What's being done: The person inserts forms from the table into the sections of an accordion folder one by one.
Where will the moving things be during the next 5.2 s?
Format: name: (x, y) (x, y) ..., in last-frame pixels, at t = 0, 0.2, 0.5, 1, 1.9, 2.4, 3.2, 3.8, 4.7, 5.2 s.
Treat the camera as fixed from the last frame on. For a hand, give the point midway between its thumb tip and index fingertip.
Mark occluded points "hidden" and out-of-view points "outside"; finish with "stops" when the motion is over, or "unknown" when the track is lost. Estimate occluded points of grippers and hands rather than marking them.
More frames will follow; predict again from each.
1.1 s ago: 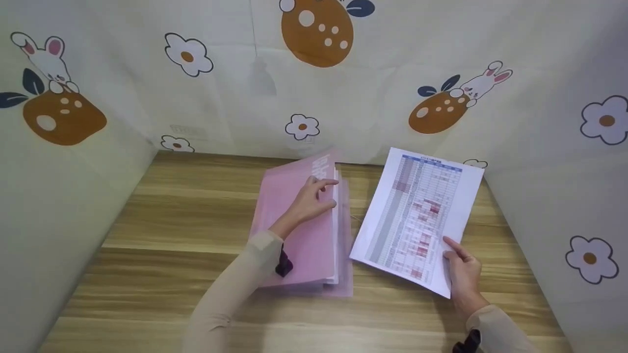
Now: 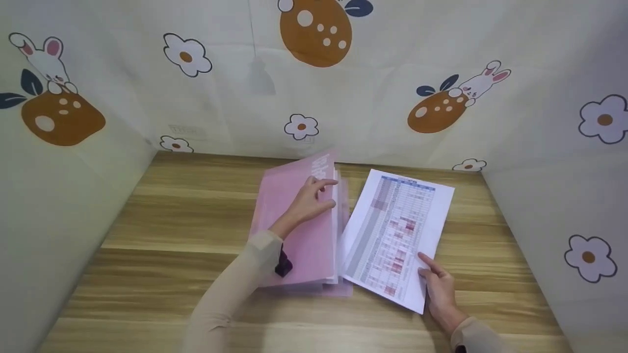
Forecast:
printed paper form: (397, 238) (393, 234) (383, 233) (369, 235) (361, 231) (360, 234) (354, 231) (351, 230) (347, 230) (345, 229)
right hand: (417, 265) (410, 262) (398, 259) (386, 256) (385, 247) (385, 249) (366, 239) (352, 238) (350, 233) (348, 235)

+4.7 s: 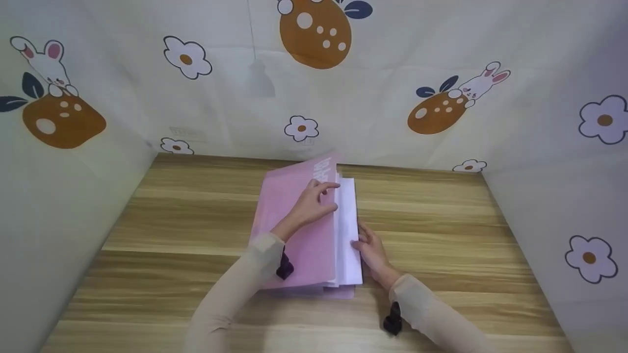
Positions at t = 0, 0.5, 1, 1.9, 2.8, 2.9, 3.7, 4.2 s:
left hand: (333, 198) (333, 198) (332, 198) (333, 198) (337, 203) (339, 205) (339, 222) (333, 234)
right hand: (351, 234) (348, 236) (342, 237) (338, 239) (369, 226) (376, 223) (413, 212) (436, 208)

